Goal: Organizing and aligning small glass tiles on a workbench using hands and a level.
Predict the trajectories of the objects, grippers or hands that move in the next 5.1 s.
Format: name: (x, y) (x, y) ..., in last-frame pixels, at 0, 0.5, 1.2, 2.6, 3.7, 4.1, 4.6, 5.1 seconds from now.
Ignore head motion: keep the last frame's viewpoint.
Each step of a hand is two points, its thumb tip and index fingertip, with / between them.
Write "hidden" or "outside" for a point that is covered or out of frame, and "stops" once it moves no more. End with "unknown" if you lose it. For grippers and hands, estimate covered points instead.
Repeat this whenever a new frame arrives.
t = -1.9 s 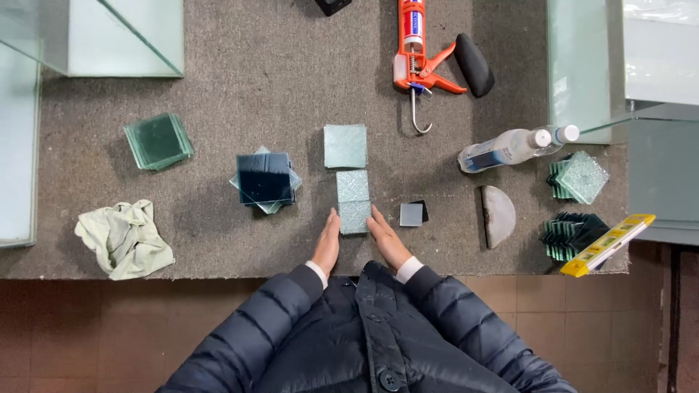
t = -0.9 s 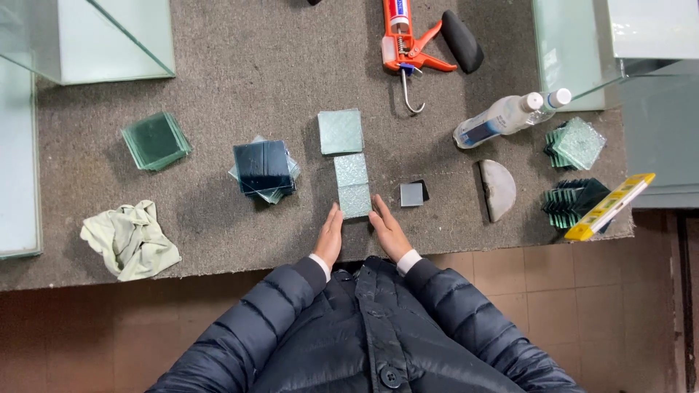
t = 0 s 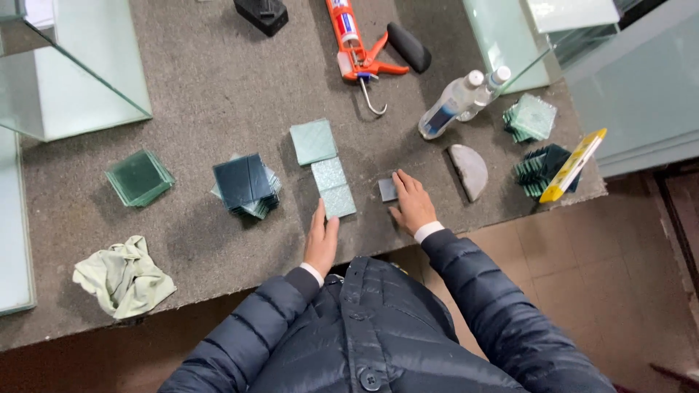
small gray square glass tile stack: (388, 189) (393, 188) (395, 185) (393, 191) (329, 230) (257, 248) stops
left hand: (336, 217)/(320, 200) (383, 204)/(388, 172) (390, 197)/(392, 166) (386, 209)/(395, 169) (262, 256)/(258, 241) (151, 193)/(97, 192) (156, 165)/(94, 165) (164, 162)/(90, 162)
right hand: (392, 210)/(395, 174) (405, 199)/(402, 175) (403, 197)/(403, 180) (397, 206)/(391, 183) (340, 245)/(334, 216) (273, 261)/(269, 233) (286, 266)/(287, 237) (322, 275)/(330, 252)

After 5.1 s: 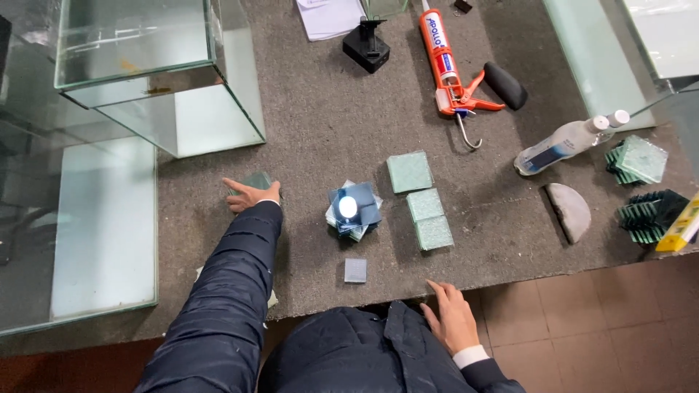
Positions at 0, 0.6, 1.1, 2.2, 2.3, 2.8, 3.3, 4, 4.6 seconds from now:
clear square glass tile: (252, 188) (254, 188) (376, 215) (457, 168) stops
left hand: (277, 183)/(221, 180) (272, 184)/(220, 177) (399, 238)/(349, 183) (405, 185)/(384, 173) (402, 180)/(383, 167) (410, 178)/(391, 163) (407, 179)/(385, 166) (395, 184)/(389, 175) (410, 176)/(396, 166)
right hand: (422, 304)/(429, 281) (430, 313)/(437, 291) (401, 246)/(400, 222) (462, 159)/(464, 148) (440, 171)/(441, 167) (425, 180)/(428, 180) (423, 177)/(429, 168) (423, 178)/(426, 171) (445, 161)/(442, 158)

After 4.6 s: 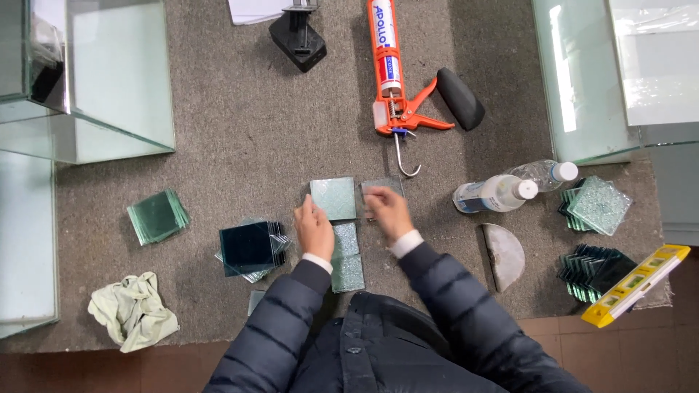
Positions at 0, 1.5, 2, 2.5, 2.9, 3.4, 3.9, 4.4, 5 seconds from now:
left hand: (321, 214)/(310, 197) (383, 214)/(369, 195) (390, 226)/(373, 201) (324, 263)/(308, 250) (335, 256)/(322, 242) (336, 248)/(326, 222) (345, 233)/(352, 224) (321, 245)/(316, 226) (338, 263)/(326, 252)
right hand: (364, 197)/(365, 191) (406, 202)/(405, 190) (408, 207)/(410, 192) (360, 256)/(365, 239) (350, 260)/(359, 238) (352, 258)/(363, 235) (362, 284)/(373, 260) (360, 280)/(370, 256) (348, 275)/(365, 255)

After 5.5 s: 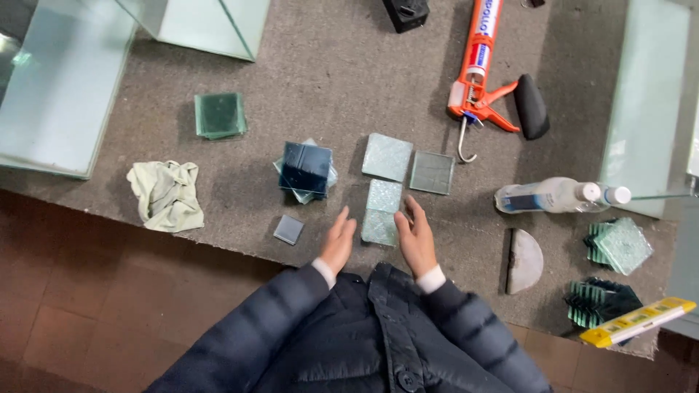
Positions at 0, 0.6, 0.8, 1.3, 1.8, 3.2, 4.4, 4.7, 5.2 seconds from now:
small gray square glass tile stack: (288, 229) (298, 231) (298, 230) (297, 230) (405, 229) (428, 225) stops
left hand: (354, 219)/(346, 207) (287, 232)/(290, 223) (287, 233)/(290, 223) (286, 229)/(290, 223) (296, 244)/(304, 230) (316, 264)/(323, 250) (375, 158)/(364, 148) (378, 160)/(365, 148) (304, 193)/(302, 165)
right hand: (397, 213)/(409, 199) (301, 239)/(310, 233) (300, 240)/(310, 233) (297, 235)/(303, 236) (411, 236)/(411, 234) (433, 200)/(424, 147) (400, 174)/(396, 167) (403, 174)/(399, 168) (382, 145)/(390, 115)

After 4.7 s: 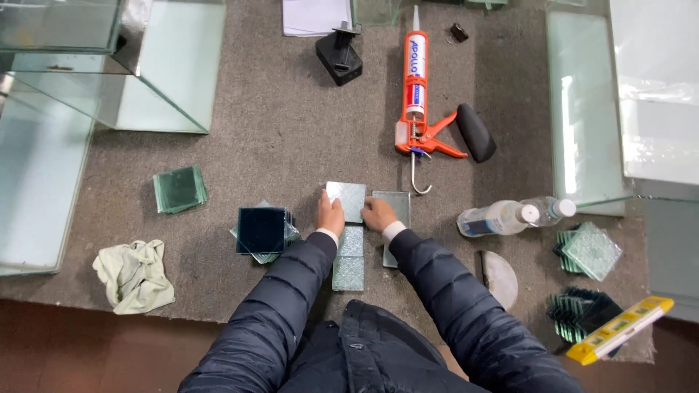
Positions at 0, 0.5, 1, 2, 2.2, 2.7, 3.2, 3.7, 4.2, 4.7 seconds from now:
clear square glass tile: (178, 188) (178, 188) (183, 189) (247, 170) (371, 200) (389, 212) (390, 210) (388, 210) (392, 210) (396, 211)
left hand: (335, 200)/(323, 191) (239, 258)/(235, 230) (152, 301)/(160, 279) (158, 289)/(168, 270) (187, 296)/(195, 275) (223, 316)/(226, 292) (229, 323)/(231, 299) (221, 325)/(224, 300) (204, 310)/(208, 288) (158, 298)/(159, 278)
right hand: (364, 209)/(361, 203) (319, 193)/(321, 164) (201, 217)/(169, 177) (256, 198)/(227, 141) (377, 223)/(358, 168) (400, 233)/(379, 190) (396, 235)/(372, 188) (391, 233)/(367, 187) (288, 205)/(266, 165) (199, 217)/(161, 178)

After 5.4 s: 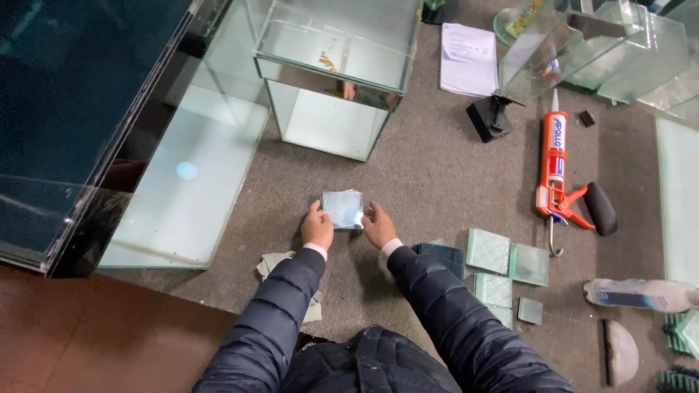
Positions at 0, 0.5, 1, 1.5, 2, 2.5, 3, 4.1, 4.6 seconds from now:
clear square glass tile: (343, 209) (342, 209) (340, 209) (338, 208) (343, 214) (473, 303) (562, 279) (537, 263) (532, 262)
left hand: (324, 216)/(319, 202) (321, 214)/(319, 204) (320, 214)/(316, 204) (321, 213)/(312, 210) (329, 222)/(322, 223) (444, 294)/(444, 287) (538, 342)/(530, 325) (540, 275)/(520, 251) (535, 273)/(516, 249)
right hand: (361, 219)/(371, 203) (354, 219)/(367, 202) (348, 223)/(362, 202) (346, 226)/(359, 203) (354, 227)/(368, 210) (485, 297)/(479, 296) (569, 280)/(567, 281) (540, 267)/(544, 262) (539, 270)/(536, 266)

